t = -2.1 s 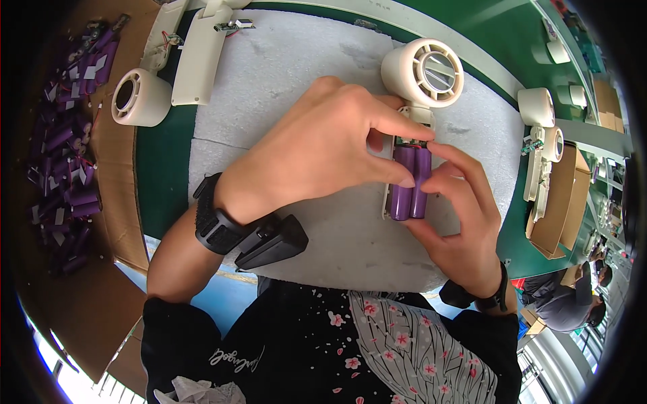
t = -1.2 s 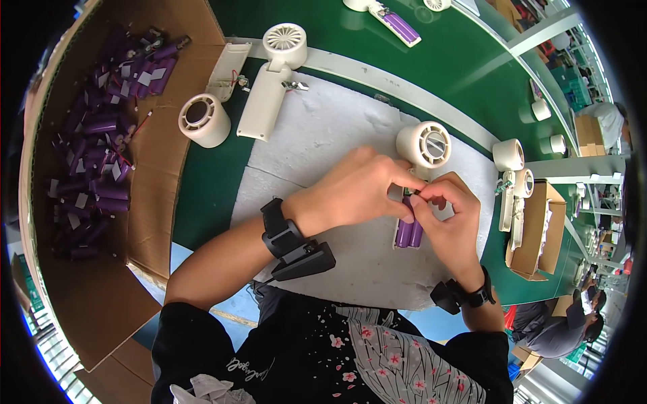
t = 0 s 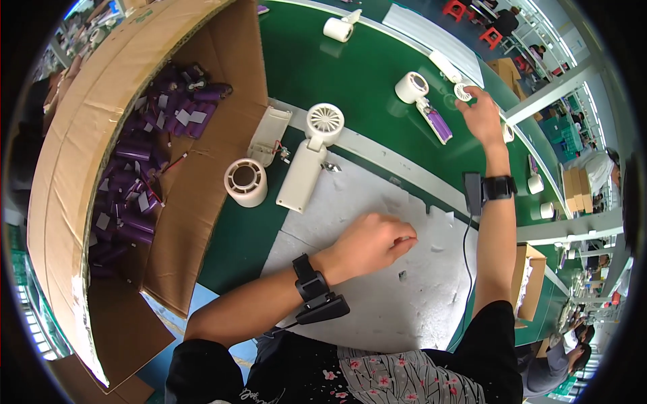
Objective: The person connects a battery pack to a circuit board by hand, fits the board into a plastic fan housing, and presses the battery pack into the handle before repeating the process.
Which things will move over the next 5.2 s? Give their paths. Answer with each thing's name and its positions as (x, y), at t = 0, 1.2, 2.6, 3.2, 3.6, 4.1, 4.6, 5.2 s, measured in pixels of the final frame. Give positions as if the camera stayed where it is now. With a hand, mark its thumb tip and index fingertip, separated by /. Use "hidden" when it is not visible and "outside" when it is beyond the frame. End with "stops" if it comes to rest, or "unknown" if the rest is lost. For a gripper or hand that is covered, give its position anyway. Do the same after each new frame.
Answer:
white fan housing: (453, 77) (379, 23) (345, 188) (425, 221) (432, 247) (425, 261) stops
white fan housing: (340, 28) (361, 39) (325, 143) (328, 188) stops
purple battery pack: hidden hidden hidden hidden hidden (374, 235) (468, 265) (426, 293)
small green circuit board: hidden hidden hidden (395, 241) (412, 256) (409, 275) (409, 268) (403, 275)
left hand: (412, 243)/(407, 241) (417, 242)/(396, 249) (381, 323)/(391, 298) (146, 136)/(146, 118) (137, 140)/(139, 122) (343, 241)/(372, 219) (410, 269)/(417, 250) (403, 284)/(408, 273)
right hand: (458, 104)/(467, 88) (371, 29)/(374, 23) (325, 212)/(323, 150) (398, 230)/(391, 179) (438, 272)/(424, 253) (434, 305)/(442, 275) (445, 270)/(452, 259) (409, 280)/(425, 277)

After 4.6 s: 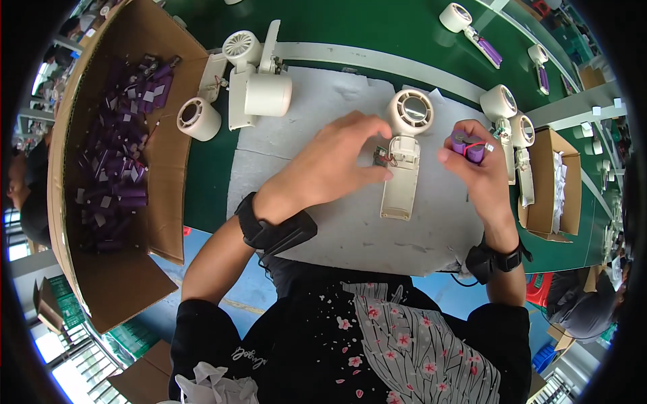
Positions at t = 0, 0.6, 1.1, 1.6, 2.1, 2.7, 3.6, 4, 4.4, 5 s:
purple battery pack: (468, 147) (421, 190) (423, 195) (421, 195) (422, 195) (436, 191) (442, 171) (440, 175) (441, 180) (436, 184)
small green circuit board: (382, 157) (385, 171) (391, 173) (385, 176) (392, 172) (392, 171) (388, 167) (385, 164) stops
left hand: (388, 160)/(386, 134) (387, 182)/(388, 166) (385, 184)/(402, 165) (371, 175)/(392, 170) (386, 187)/(403, 171) (383, 186)/(402, 171) (392, 180)/(402, 167) (393, 175)/(397, 167) (383, 178)/(393, 164) (379, 174)/(390, 155)
right hand: (439, 158)/(446, 143) (399, 179)/(413, 169) (401, 189)/(409, 173) (400, 188)/(405, 173) (401, 189)/(408, 173) (406, 188)/(414, 175) (414, 178)/(421, 172) (408, 178)/(409, 166) (407, 178)/(408, 167) (405, 183)/(404, 178)

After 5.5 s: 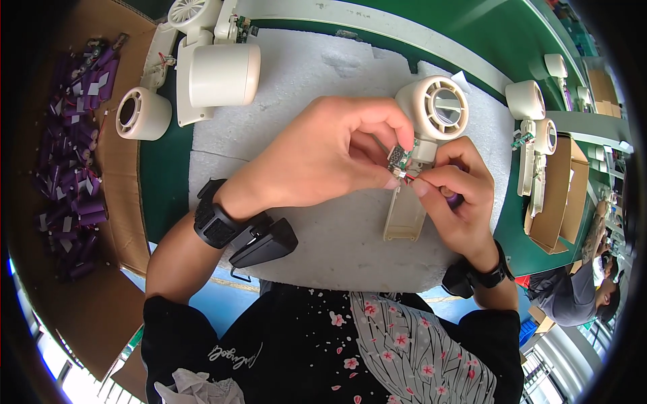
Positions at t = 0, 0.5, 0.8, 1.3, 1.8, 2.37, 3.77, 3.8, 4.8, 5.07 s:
purple battery pack: (454, 197) (456, 199) (449, 185) (452, 183) (452, 183) (452, 188) (457, 189) (457, 190) (453, 189) (458, 180)
small green circuit board: (399, 161) (416, 165) (424, 166) (426, 163) (430, 161) (429, 163) (420, 166) (420, 166) (421, 164) (425, 171)
left hand: (390, 187)/(407, 151) (395, 177)/(426, 155) (392, 178)/(437, 159) (395, 170)/(422, 148) (396, 170)/(422, 153) (395, 168)/(420, 156) (394, 178)/(427, 150) (394, 178)/(427, 150) (400, 178)/(423, 153) (401, 170)/(431, 162)
right hand: (416, 186)/(419, 180) (416, 187)/(421, 182) (410, 179)/(434, 160) (414, 177)/(437, 149) (419, 175)/(437, 143) (419, 177)/(432, 144) (424, 176)/(434, 158) (424, 175)/(435, 158) (424, 174)/(432, 154) (426, 174)/(439, 149)

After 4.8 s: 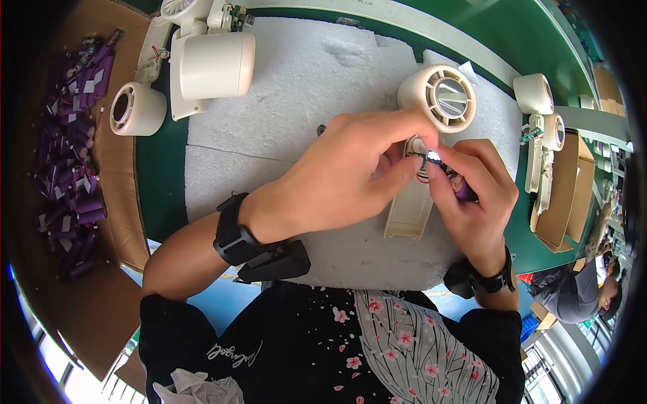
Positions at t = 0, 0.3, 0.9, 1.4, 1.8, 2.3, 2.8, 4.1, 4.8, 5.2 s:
white fan housing: (424, 141) (428, 137) (409, 110) stops
purple battery pack: (462, 186) (467, 176) (461, 175) (445, 164) (441, 161) (440, 161) (439, 163) (454, 164) (450, 206) (471, 204)
small green circuit board: (428, 159) (432, 166) (407, 130) (402, 133) (407, 134) (408, 131) (410, 132) (411, 130) (409, 135) (413, 137)
white adhesive backing paper: hidden hidden (456, 182) (452, 168) (452, 157) (453, 155) (455, 155) hidden hidden hidden
left hand: (406, 172)/(429, 147) (406, 164)/(438, 156) (387, 144)/(424, 126) (380, 142)/(418, 127) (388, 141)/(420, 126) (392, 144)/(423, 126) (396, 144)/(424, 124) (397, 144)/(426, 124) (385, 144)/(420, 124) (392, 150)/(421, 120)
right hand: (430, 168)/(439, 148) (432, 169)/(447, 142) (454, 197)/(448, 141) (458, 172)/(465, 157) (455, 178)/(459, 167) (459, 178)/(460, 163) (460, 176)/(460, 167) (602, 187)/(607, 181) (451, 234)/(428, 146) (486, 276)/(441, 152)

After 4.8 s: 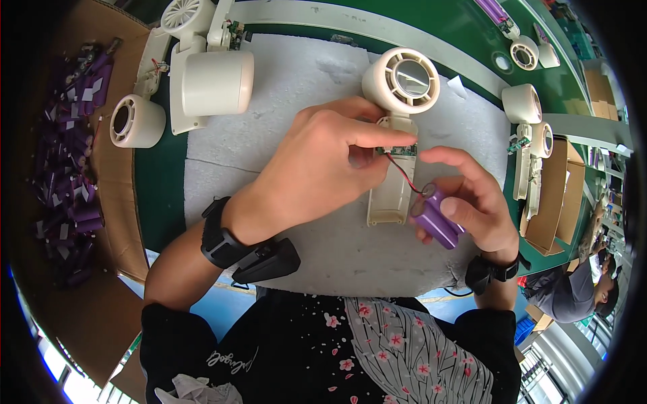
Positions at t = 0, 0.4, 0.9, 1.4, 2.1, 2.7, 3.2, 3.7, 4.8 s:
white fan housing: (398, 126) (398, 125) (398, 127) (397, 128) (402, 129) (402, 125) (405, 125) (403, 125) outside
purple battery pack: (438, 216) (457, 215) (404, 213) (397, 203) (396, 197) (397, 190) (397, 189) (394, 189) (504, 21)
left hand: (375, 159)/(409, 139) (383, 164)/(409, 136) (377, 164)/(411, 143) (367, 167)/(414, 145) (382, 171)/(420, 142) (387, 193)/(417, 142) (389, 188)/(422, 141) (388, 186)/(418, 139) (400, 129)/(412, 110)
right hand: (439, 242)/(417, 160) (473, 281)/(428, 166) (404, 251)/(405, 178) (396, 240)/(405, 186) (397, 230)/(409, 193) (400, 220)/(416, 189) (394, 217)/(402, 155) (391, 218)/(401, 163) outside

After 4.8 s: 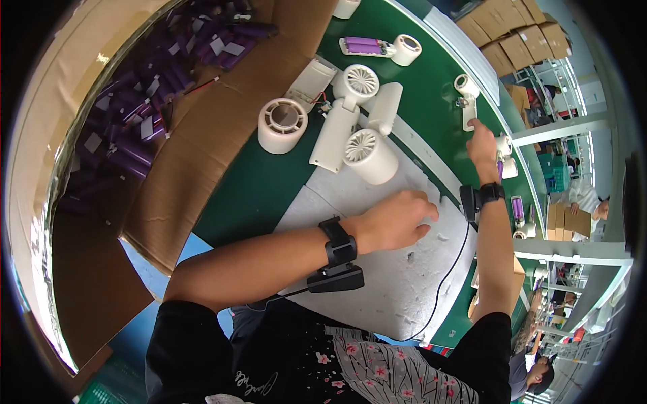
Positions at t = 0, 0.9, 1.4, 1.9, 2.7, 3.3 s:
white fan housing: (467, 100) (442, 246) hidden hidden (418, 216) (431, 236)
purple battery pack: hidden hidden hidden hidden (463, 239) (439, 268)
small green circuit board: (460, 102) hidden hidden hidden (406, 222) (408, 244)
left hand: (422, 226)/(432, 218) (429, 239)/(437, 230) (435, 235)/(440, 226) (444, 224)/(447, 216) (401, 234)/(408, 218) (406, 253)/(418, 245)
right hand: (468, 132)/(468, 118) (419, 295)/(424, 277) (181, 170)/(172, 136) (216, 156)/(213, 115) (480, 217)/(461, 211) (416, 262)/(431, 251)

